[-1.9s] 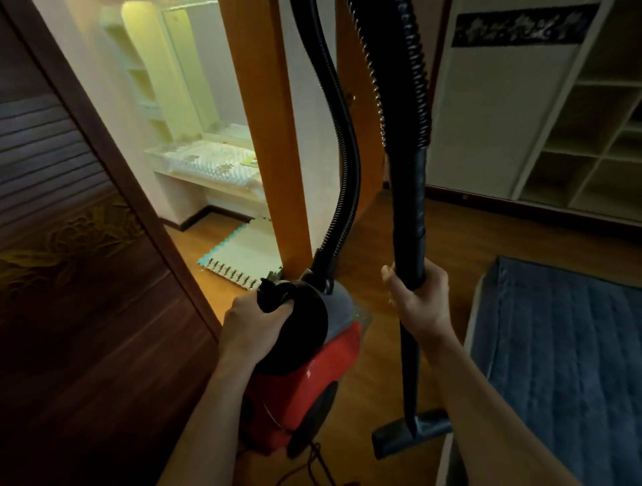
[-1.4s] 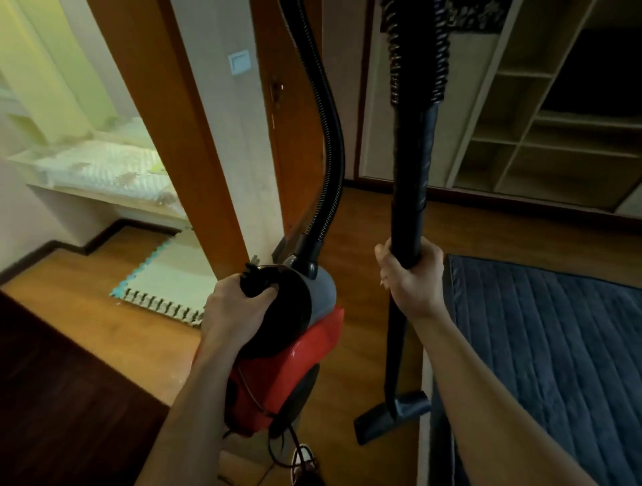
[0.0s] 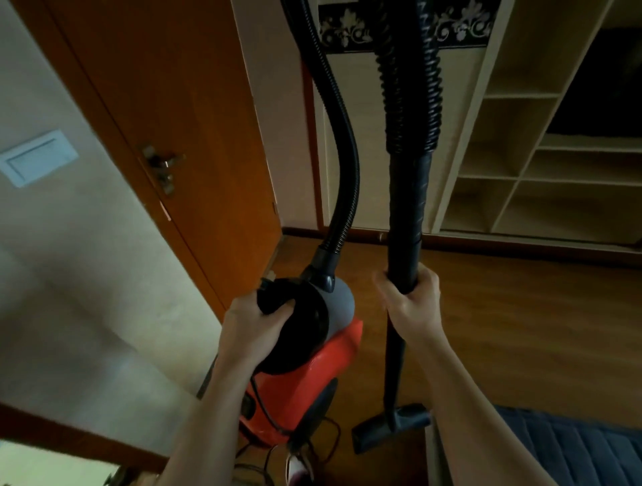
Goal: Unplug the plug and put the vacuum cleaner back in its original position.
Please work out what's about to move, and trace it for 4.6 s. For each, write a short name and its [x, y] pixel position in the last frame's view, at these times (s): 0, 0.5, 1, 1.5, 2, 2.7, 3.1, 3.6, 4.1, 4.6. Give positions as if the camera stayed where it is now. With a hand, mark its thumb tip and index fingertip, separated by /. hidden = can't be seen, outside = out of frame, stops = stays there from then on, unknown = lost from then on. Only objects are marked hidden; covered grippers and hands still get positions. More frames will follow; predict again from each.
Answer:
red and black canister vacuum cleaner: [299, 359] [329, 241] [370, 178] [465, 160] [547, 146] outside outside outside outside outside
black vacuum wand with hose and floor nozzle: [404, 240] [411, 166] [459, 142] [559, 120] outside outside outside outside outside outside
black power cord with plug: [276, 446] [319, 279] [356, 198] [455, 183] hidden hidden hidden outside hidden hidden
left hand: [292, 299]/[285, 309] [335, 208]/[331, 212] [378, 153]/[374, 164] [474, 140]/[466, 144] [561, 128]/[551, 130] outside outside outside outside outside
right hand: [376, 274]/[388, 286] [391, 191]/[399, 198] [434, 159]/[439, 167] [531, 136]/[536, 140] [621, 130]/[625, 131] outside outside outside outside outside

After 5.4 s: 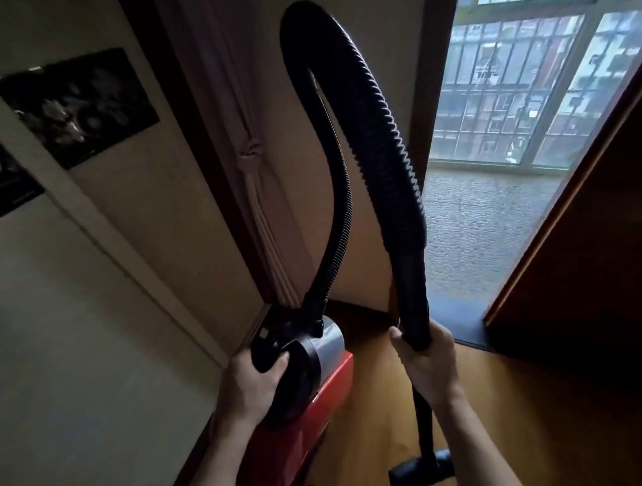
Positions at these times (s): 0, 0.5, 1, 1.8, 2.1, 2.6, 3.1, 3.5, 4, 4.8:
red and black canister vacuum cleaner: [297, 403] [290, 335] [276, 305] [311, 348] [319, 357] [327, 363] [327, 362] [326, 363] [323, 363] [311, 373]
black vacuum wand with hose and floor nozzle: [412, 306] [359, 223] [326, 185] [318, 250] [322, 266] [323, 276] [328, 286] [329, 288] [328, 290] [316, 349]
black power cord with plug: hidden [311, 381] [254, 354] [307, 374] [317, 378] [321, 379] [326, 379] [331, 380] [333, 374] [316, 428]
left hand: [286, 357]/[279, 360] [276, 301]/[271, 300] [269, 280]/[260, 288] [305, 333]/[301, 334] [313, 343]/[310, 342] [320, 353]/[318, 352] [322, 347]/[318, 346] [324, 345]/[319, 345] [314, 344]/[313, 346] [302, 390]/[299, 388]
right hand: [391, 331]/[393, 332] [355, 264]/[361, 264] [334, 222]/[336, 219] [312, 253]/[317, 250] [314, 260]/[320, 255] [318, 280]/[321, 283] [324, 289]/[327, 294] [325, 290]/[327, 295] [323, 298]/[328, 297] [324, 375]/[325, 369]

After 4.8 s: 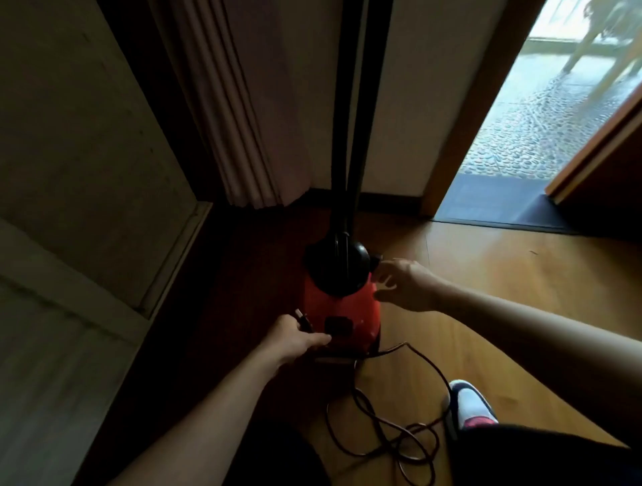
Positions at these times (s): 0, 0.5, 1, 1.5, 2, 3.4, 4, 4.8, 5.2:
black power cord with plug: [391, 421] [393, 430] [390, 434] [386, 443] [375, 436] [378, 436] [386, 416] [376, 392] [399, 399]
left hand: [331, 335]/[320, 333] [340, 331]/[336, 320] [336, 344]/[347, 309] [333, 347]/[345, 310] [326, 343]/[337, 307] [324, 360]/[338, 310] [327, 358]/[340, 309] [305, 347]/[337, 309] [307, 349]/[337, 311]
right hand: [375, 295]/[373, 281] [379, 351]/[373, 341] [376, 345]/[368, 335] [347, 411]/[347, 406] [350, 361]/[340, 370] [360, 373]/[365, 386] [371, 351]/[368, 365] [303, 366]/[301, 385] [339, 376]/[339, 377]

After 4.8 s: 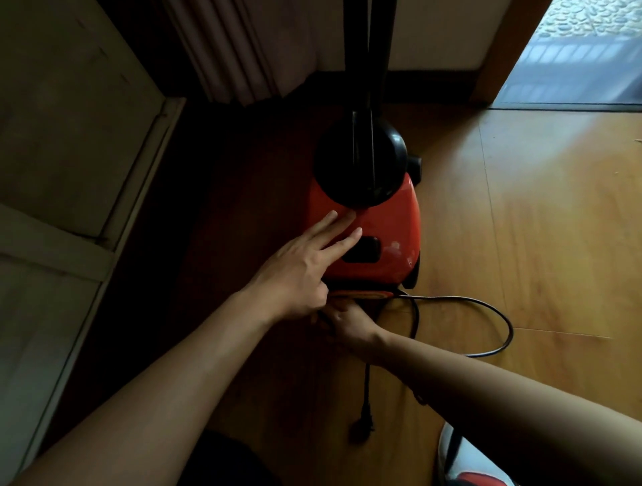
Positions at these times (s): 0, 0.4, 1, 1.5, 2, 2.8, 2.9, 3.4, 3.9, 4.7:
black power cord with plug: [413, 331] [443, 336] [482, 341] [426, 322] [469, 319] [447, 369] [446, 370] [442, 390] [409, 326] [469, 336]
left hand: [314, 277]/[358, 223] [316, 279]/[357, 225] [331, 282]/[359, 224] [321, 275]/[360, 224] [321, 277]/[358, 225] [333, 283]/[357, 227] [333, 284]/[358, 227] [317, 274]/[360, 224] [317, 275]/[361, 225] [309, 275]/[357, 224]
right hand: [315, 300]/[313, 323] [363, 310]/[362, 311] [415, 284]/[410, 303] [309, 303]/[301, 327] [378, 307]/[380, 322] [407, 296]/[414, 305] [410, 291]/[412, 302] [384, 298]/[353, 296] [318, 288]/[313, 334] [408, 301]/[417, 309]

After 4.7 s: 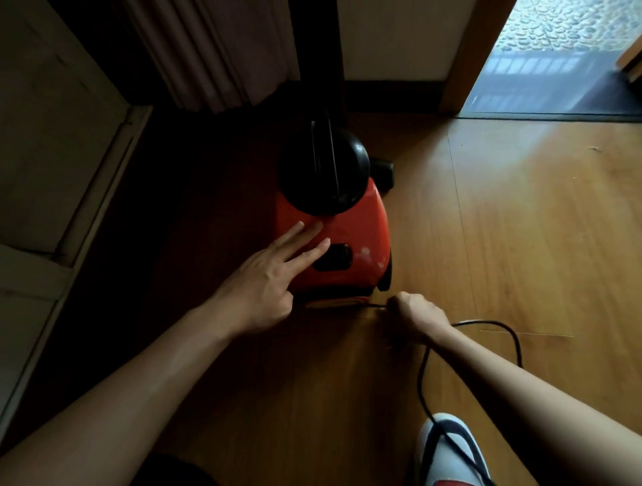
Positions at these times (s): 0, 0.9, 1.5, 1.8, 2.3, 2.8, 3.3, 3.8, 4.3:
black power cord with plug: [441, 341] [392, 350] [439, 328] [461, 306] [381, 348] [338, 391] [325, 400] [383, 390] [372, 349]
left hand: [278, 286]/[325, 233] [302, 291]/[329, 233] [272, 283]/[324, 232] [277, 284]/[324, 233] [283, 285]/[328, 231] [276, 285]/[324, 231] [276, 285]/[325, 233] [277, 284]/[325, 233] [281, 287]/[326, 234]
right hand: [382, 308]/[391, 316] [302, 307]/[290, 326] [359, 314]/[366, 335] [399, 292]/[398, 310] [355, 302]/[327, 299] [288, 308]/[285, 347] [282, 304]/[280, 343] [326, 315]/[331, 327] [382, 296]/[374, 305]

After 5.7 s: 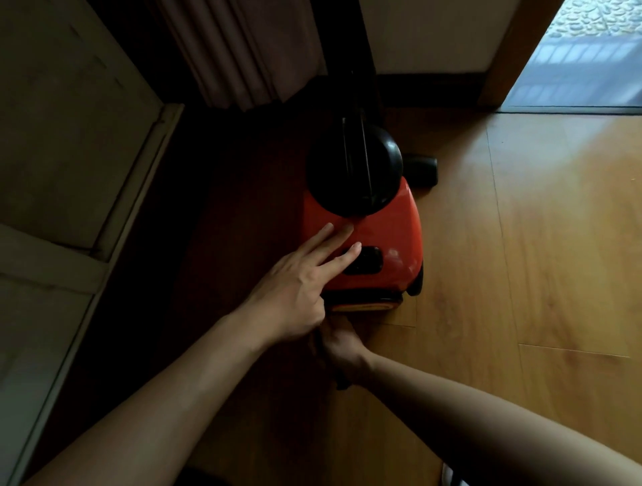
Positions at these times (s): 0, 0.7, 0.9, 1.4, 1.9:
black power cord with plug: [334, 371] [407, 307] [406, 306] [410, 301] [402, 305]
left hand: [308, 289]/[358, 236] [316, 289]/[358, 236] [316, 290]/[358, 237] [325, 292]/[359, 235] [333, 288]/[358, 234]
right hand: [311, 316]/[305, 336] [399, 313]/[395, 316] [398, 312]/[394, 318] [404, 302]/[414, 294] [401, 312]/[414, 298]

